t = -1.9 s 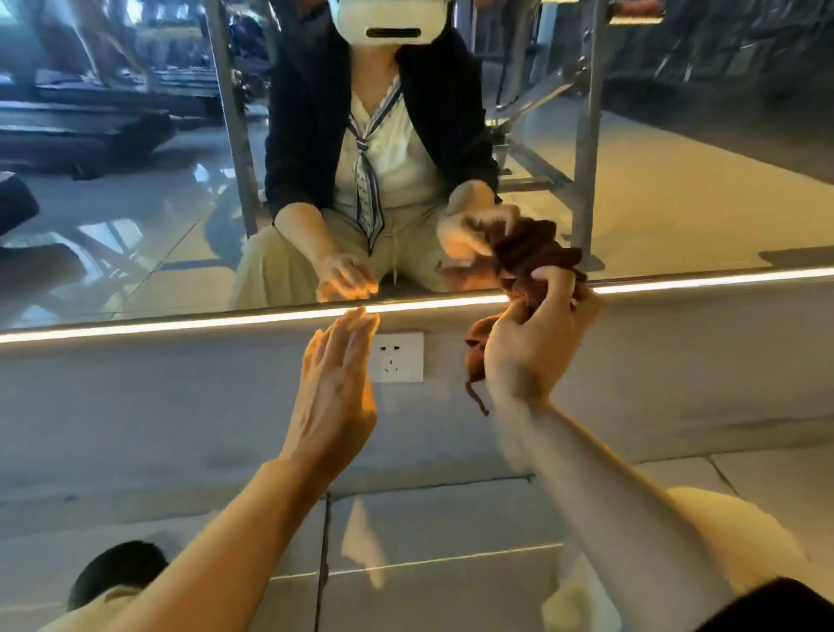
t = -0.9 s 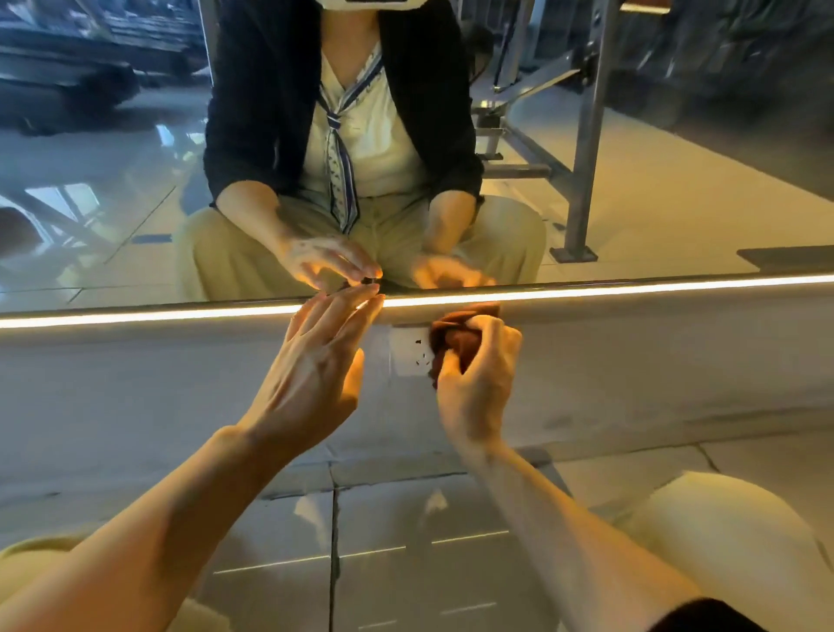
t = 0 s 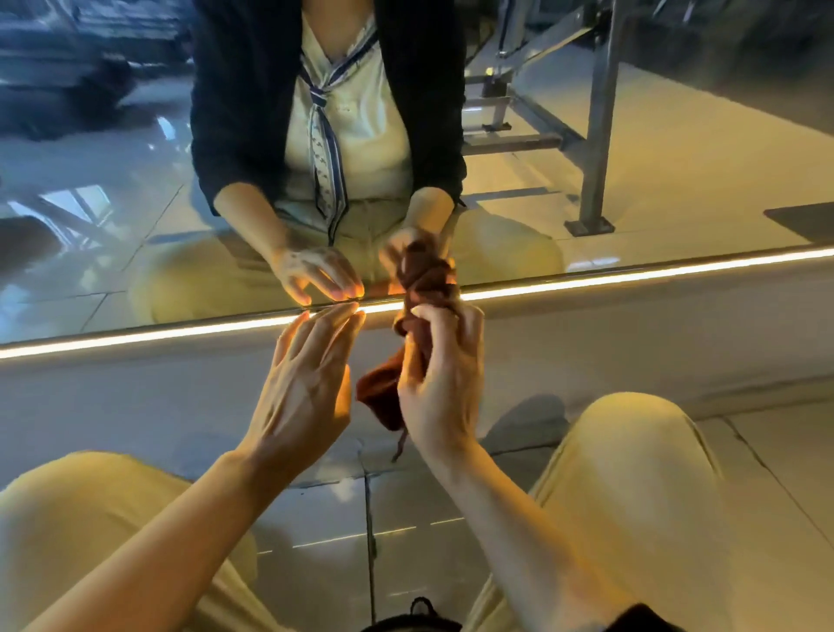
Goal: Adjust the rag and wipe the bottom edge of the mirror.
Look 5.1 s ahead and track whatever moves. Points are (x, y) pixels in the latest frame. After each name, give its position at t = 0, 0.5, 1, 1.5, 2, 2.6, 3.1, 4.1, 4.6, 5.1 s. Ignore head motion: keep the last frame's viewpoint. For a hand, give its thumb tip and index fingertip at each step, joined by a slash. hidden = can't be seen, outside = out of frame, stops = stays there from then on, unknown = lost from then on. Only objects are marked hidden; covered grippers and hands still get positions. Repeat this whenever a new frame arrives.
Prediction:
dark reddish-brown rag: (407, 352) (422, 339) (345, 341) (288, 351) (291, 349) (198, 354) (154, 388) outside (8, 379) (8, 402)
left hand: (333, 373)/(352, 314) (270, 375)/(297, 320) (223, 393)/(246, 336) (197, 410)/(219, 346) (134, 418)/(147, 358) (104, 385)/(121, 342) (42, 416)/(49, 359) outside outside unknown
right hand: (409, 341)/(418, 305) (435, 326)/(447, 300) (338, 342)/(338, 323) (290, 346)/(284, 322) (296, 338)/(298, 315) (209, 358)/(194, 330) (164, 388)/(150, 358) outside (23, 391)/(12, 355) (12, 419)/outside

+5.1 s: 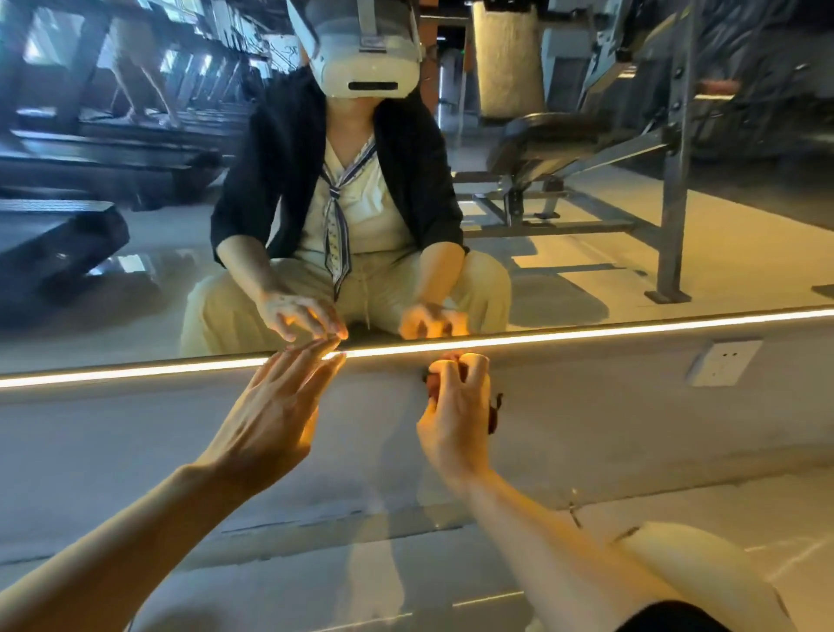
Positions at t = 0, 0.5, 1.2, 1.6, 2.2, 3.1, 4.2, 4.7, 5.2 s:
dark reddish-brown rag: (450, 382) (345, 382) (326, 371) (231, 376) (248, 403) (71, 424) hidden hidden outside
right hand: (442, 398)/(432, 377) (369, 379)/(364, 351) (315, 383)/(320, 350) (233, 392)/(236, 345) (275, 401)/(273, 360) (108, 409)/(100, 366) unknown

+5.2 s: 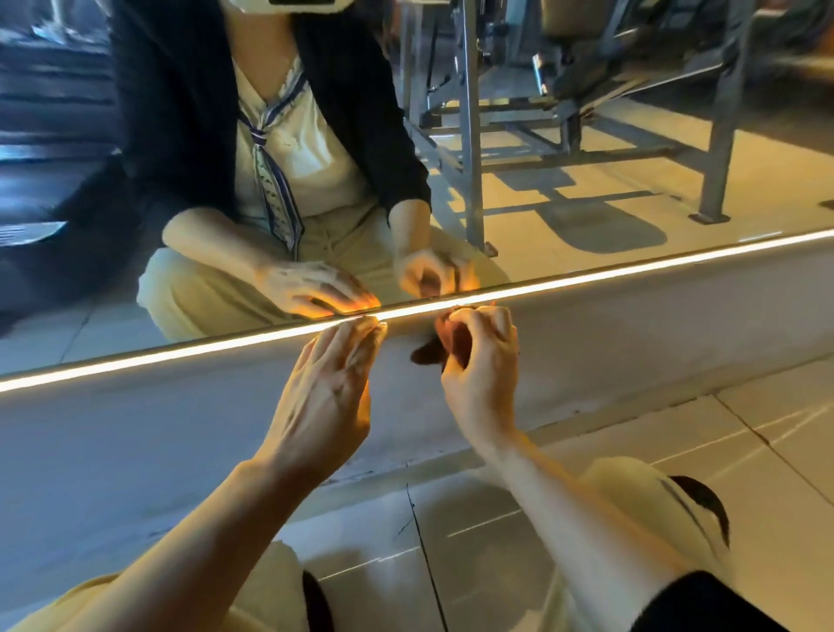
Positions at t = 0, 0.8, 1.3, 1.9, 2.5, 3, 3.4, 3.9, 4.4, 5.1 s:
dark reddish-brown rag: (452, 340) (438, 333) (380, 357) (417, 319) (412, 350) (404, 351) (339, 367) (246, 391) (183, 401) (238, 352)
left hand: (351, 389)/(374, 329) (371, 388)/(390, 323) unknown
right hand: (464, 352)/(455, 325) (455, 344)/(438, 311) (424, 352)/(418, 308) (419, 341)/(413, 305) (435, 339)/(423, 308) (417, 349)/(429, 318) unknown

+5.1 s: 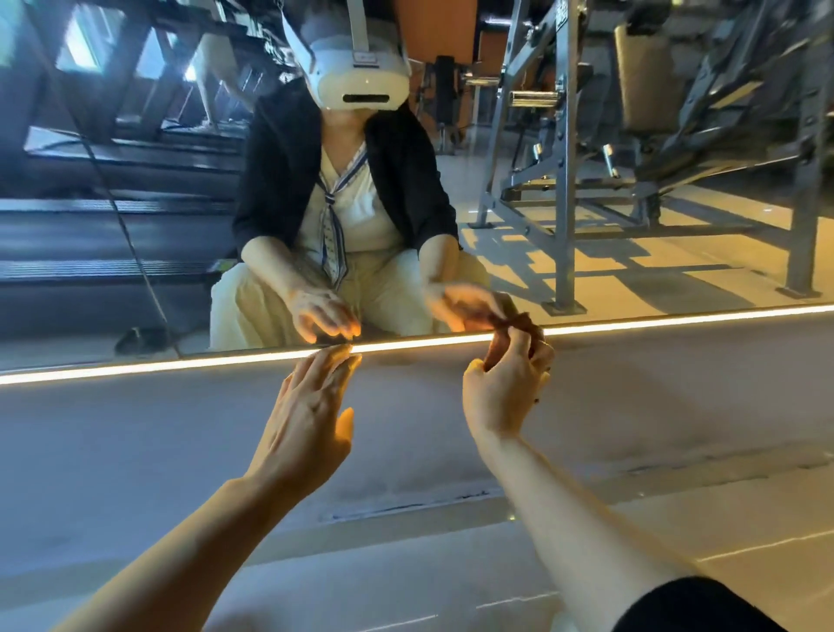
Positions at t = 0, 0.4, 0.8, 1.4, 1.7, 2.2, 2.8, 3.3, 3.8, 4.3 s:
dark reddish-brown rag: (508, 345) (418, 350) (392, 345) (333, 385) (408, 373) (350, 379) (234, 406) (250, 388) (141, 405) (133, 397)
left hand: (341, 425)/(353, 362) (291, 422)/(300, 363) (268, 420)/(283, 363) (248, 431)/(263, 372) (265, 429)/(283, 370) (257, 430)/(279, 381) (187, 408)/(222, 351) (166, 410)/(200, 346) (86, 448)/(116, 375) (54, 423)/(86, 362)
right hand: (490, 363)/(504, 335) (412, 377)/(401, 347) (392, 376)/(380, 341) (350, 405)/(327, 375) (415, 389)/(417, 356) (355, 403)/(352, 370) (252, 388)/(242, 352) (274, 372)/(275, 328) (163, 388)/(163, 346) (157, 396)/(149, 345)

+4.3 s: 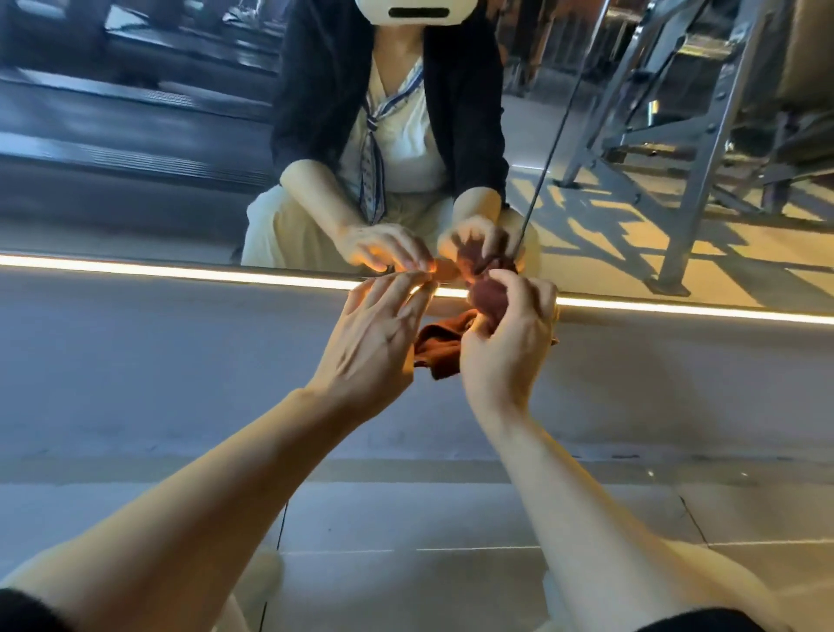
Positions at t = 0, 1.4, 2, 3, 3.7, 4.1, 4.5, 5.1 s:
dark reddish-brown rag: (467, 323) (481, 338) (425, 297) (359, 289) (341, 290) (270, 303) (233, 314) (293, 330)
left hand: (393, 336)/(423, 282) (362, 343)/(402, 299) (317, 328)/(361, 288) (249, 331)/(284, 284) (180, 341)/(209, 299) (180, 337)/(210, 292) (192, 331)/(217, 289) (168, 327)/(201, 297)
right hand: (490, 326)/(492, 275) (497, 349)/(514, 316) (420, 309)/(438, 270) (352, 302)/(360, 265) (337, 291)/(354, 260) (293, 284)/(286, 248) (259, 281)/(242, 256) (314, 315)/(322, 292)

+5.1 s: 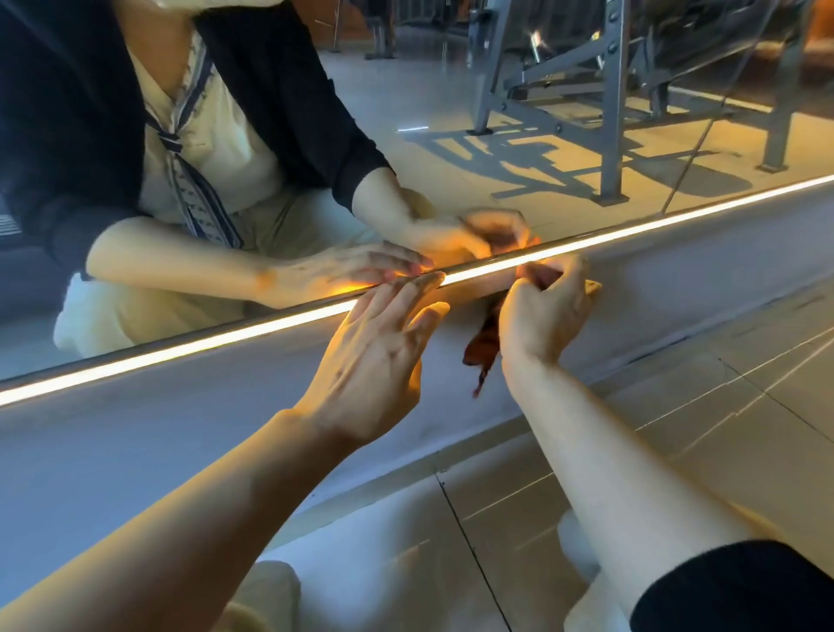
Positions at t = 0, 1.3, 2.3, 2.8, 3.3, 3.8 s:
dark reddish-brown rag: (511, 310) (392, 238) (313, 328) (263, 339) (183, 375) outside
left hand: (403, 348)/(430, 306) (246, 396)/(272, 347) (132, 433)/(146, 369) (80, 451)/(101, 386) outside/(4, 418) outside
right hand: (530, 289)/(538, 264) (404, 282)/(391, 223) (297, 356)/(302, 304) (257, 362)/(259, 317) (168, 396)/(159, 353) outside

